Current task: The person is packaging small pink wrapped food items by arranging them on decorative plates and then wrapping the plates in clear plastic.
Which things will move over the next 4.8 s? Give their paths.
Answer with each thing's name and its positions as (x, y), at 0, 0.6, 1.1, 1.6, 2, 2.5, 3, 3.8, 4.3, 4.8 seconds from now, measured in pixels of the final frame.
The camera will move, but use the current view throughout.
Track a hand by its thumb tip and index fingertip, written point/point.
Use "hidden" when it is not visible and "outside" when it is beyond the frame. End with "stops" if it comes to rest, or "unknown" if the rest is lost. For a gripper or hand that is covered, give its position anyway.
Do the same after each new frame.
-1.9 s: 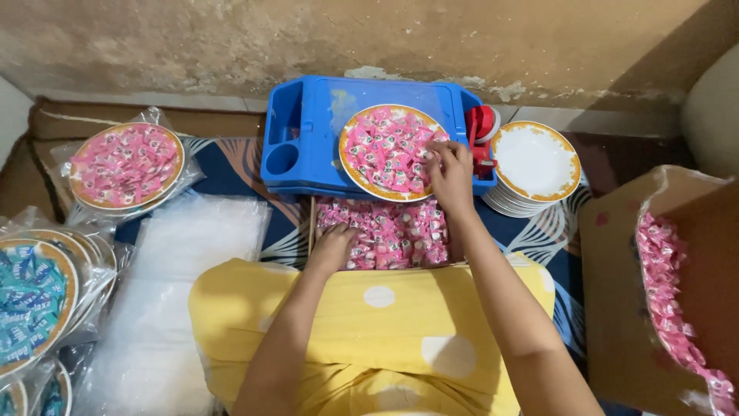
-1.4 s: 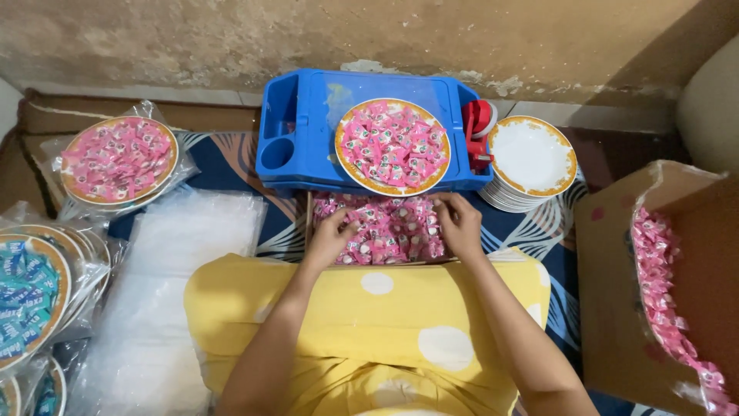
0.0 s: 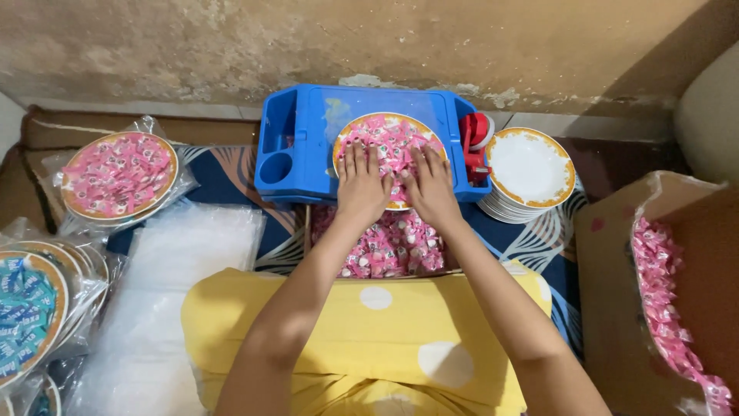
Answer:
pink wrapped candy: hidden hidden hidden hidden (339, 244) (334, 241) (324, 209) (353, 162) hidden hidden
pink wrapped candy: hidden hidden hidden hidden hidden (410, 242) (410, 238) (432, 221) (424, 157) (429, 151)
left hand: (389, 176)/(371, 148) (390, 171)/(375, 142) (366, 213)/(372, 200) (360, 276)/(365, 251) (345, 260)/(352, 237) (342, 247)/(345, 225) (323, 220)/(320, 206) (377, 177)/(376, 161) (374, 187)/(382, 167) (372, 195)/(371, 174)
right hand: (404, 173)/(412, 149) (400, 166)/(406, 146) (437, 197)/(445, 196) (392, 275)/(390, 248) (402, 261)/(399, 246) (412, 249)/(412, 236) (406, 247)/(409, 237) (432, 225)/(434, 218) (422, 165)/(430, 156) (431, 155)/(433, 147)

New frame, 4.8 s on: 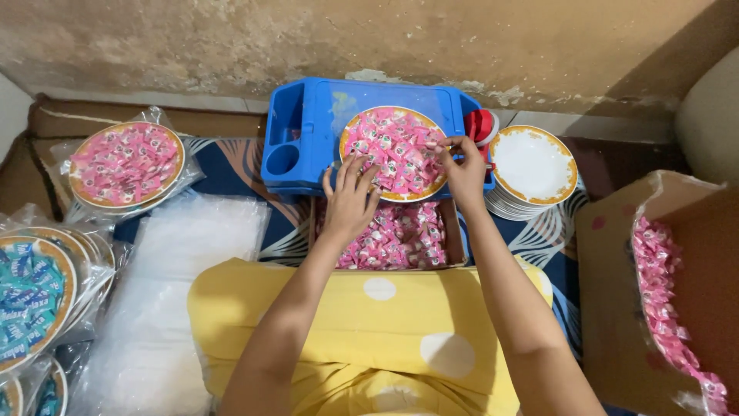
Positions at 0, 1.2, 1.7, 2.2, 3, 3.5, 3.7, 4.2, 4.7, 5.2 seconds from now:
pink wrapped candy: hidden hidden hidden hidden (334, 229) (352, 170) (384, 153) hidden hidden hidden
pink wrapped candy: hidden hidden hidden hidden hidden hidden (411, 234) (423, 230) (445, 185) (424, 150)
left hand: (380, 188)/(379, 167) (381, 210)/(380, 186) (382, 269)/(376, 246) (363, 251)/(368, 241) (340, 231)/(336, 211) (355, 174)/(356, 169) (379, 158)/(392, 154) (389, 175)/(392, 156) (359, 233)/(358, 220) (357, 242)/(357, 231)
right hand: (438, 149)/(441, 142) (422, 151)/(422, 146) (419, 238)/(421, 233) (405, 265)/(399, 247) (409, 244)/(403, 239) (409, 244)/(406, 238) (408, 245)/(405, 239) (421, 232)/(421, 228) (448, 181)/(450, 181) (425, 153)/(426, 147)

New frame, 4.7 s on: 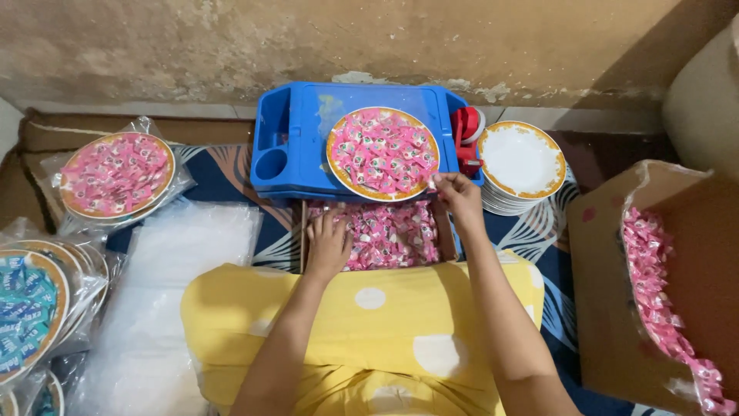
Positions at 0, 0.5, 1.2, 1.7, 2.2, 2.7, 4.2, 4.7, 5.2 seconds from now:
pink wrapped candy: (433, 181) (411, 148) (426, 143) hidden hidden hidden hidden hidden hidden
left hand: (351, 233)/(349, 220) (350, 242)/(350, 231) (344, 226)/(342, 206) (378, 156)/(364, 130) (381, 148)/(367, 126) (348, 146)/(341, 119) (342, 126)/(343, 116) (337, 130)/(338, 114) (339, 133)/(339, 118)
right hand: (436, 177)/(438, 178) (412, 150)/(413, 145) (431, 151)/(430, 139) (407, 160)/(405, 135) (399, 156)/(399, 133) (386, 157)/(385, 134) (355, 158)/(351, 139) (443, 136)/(441, 135) (428, 160)/(430, 151)

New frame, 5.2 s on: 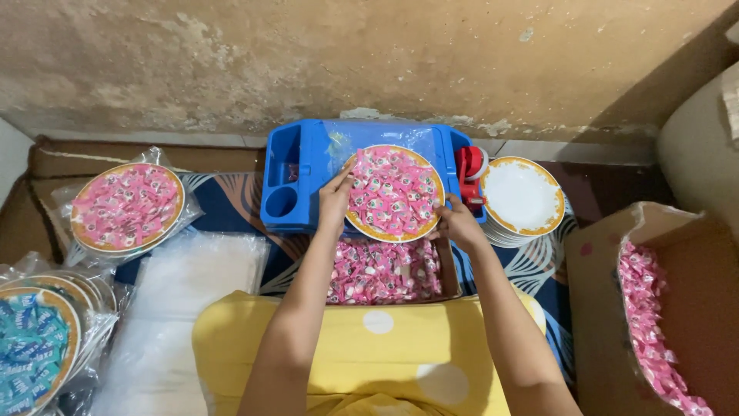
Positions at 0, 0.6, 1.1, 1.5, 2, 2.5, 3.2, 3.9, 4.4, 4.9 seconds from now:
orange-rimmed plate of pink candies: (391, 193) (389, 188) (390, 180) (393, 172) (390, 170) (391, 170) (391, 167) (389, 170) (395, 165) (393, 164)
left hand: (351, 181)/(351, 166) (351, 186)/(352, 171) (354, 187)/(356, 174) (359, 188)/(360, 178) (357, 187)/(359, 171) (353, 188)/(352, 172) (344, 191)/(328, 179) (366, 198)/(332, 177) (354, 203)/(363, 180) (355, 210)/(348, 196)
right hand: (437, 205)/(437, 194) (434, 206)/(437, 200) (431, 205)/(436, 200) (427, 202)/(437, 197) (439, 187)/(443, 190) (424, 183)/(435, 187) (418, 187)/(426, 194) (421, 191)/(439, 182) (416, 193)/(439, 187) (403, 198)/(426, 199)

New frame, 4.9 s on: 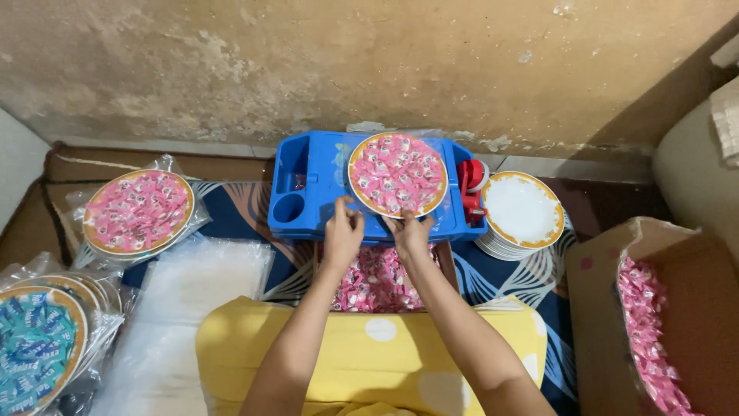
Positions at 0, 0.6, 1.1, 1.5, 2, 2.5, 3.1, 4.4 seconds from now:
clear plastic bag: (394, 170) (395, 173) (397, 175) (395, 179) (400, 184) (400, 189) (402, 199) (398, 209)
left hand: (360, 217)/(354, 203) (360, 212)/(357, 207) (359, 226)/(358, 222) (348, 198)/(342, 207) (351, 217)/(345, 205) (353, 228)/(349, 209) (359, 208)/(345, 200) (350, 212)/(350, 211)
right hand: (406, 208)/(428, 209) (425, 202)/(429, 197) (414, 195)/(435, 193) (408, 196)/(429, 194) (413, 196)/(435, 196) (412, 194)/(433, 193) (395, 255)/(387, 244) (456, 203)/(464, 194)

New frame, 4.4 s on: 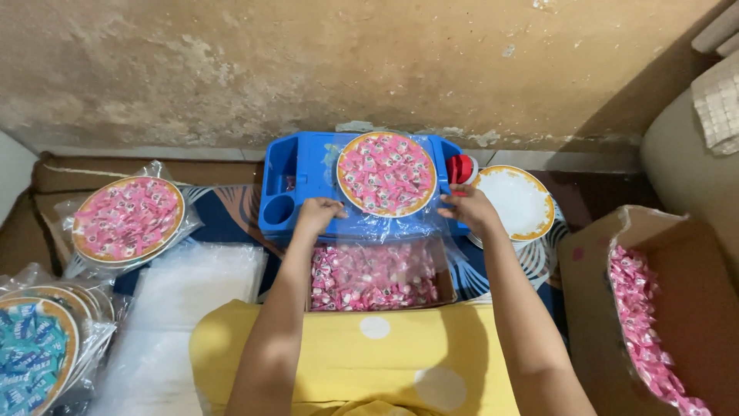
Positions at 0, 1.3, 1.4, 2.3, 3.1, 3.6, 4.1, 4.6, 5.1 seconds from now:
orange-rimmed plate of pink candies: (387, 173) (386, 181) (385, 178) (382, 174) (380, 171) (380, 171) (379, 171) (379, 174) (378, 186)
clear plastic bag: (387, 203) (385, 208) (384, 206) (383, 202) (380, 183) (380, 177) (379, 176) (379, 176) (378, 184)
left hand: (339, 208)/(340, 208) (336, 196)/(343, 201) (333, 191)/(339, 195) (334, 197)/(335, 194) (342, 200)/(330, 199) (341, 195)/(327, 194) (339, 194)/(332, 164) (336, 210)/(334, 193) (333, 200)/(337, 191)
right hand: (443, 196)/(451, 187) (442, 188)/(433, 201) (444, 181)/(432, 192) (442, 183)/(432, 188) (441, 175)/(431, 182) (437, 175)/(431, 184) (436, 185)/(436, 193) (435, 195)/(432, 203) (440, 206)/(432, 214)

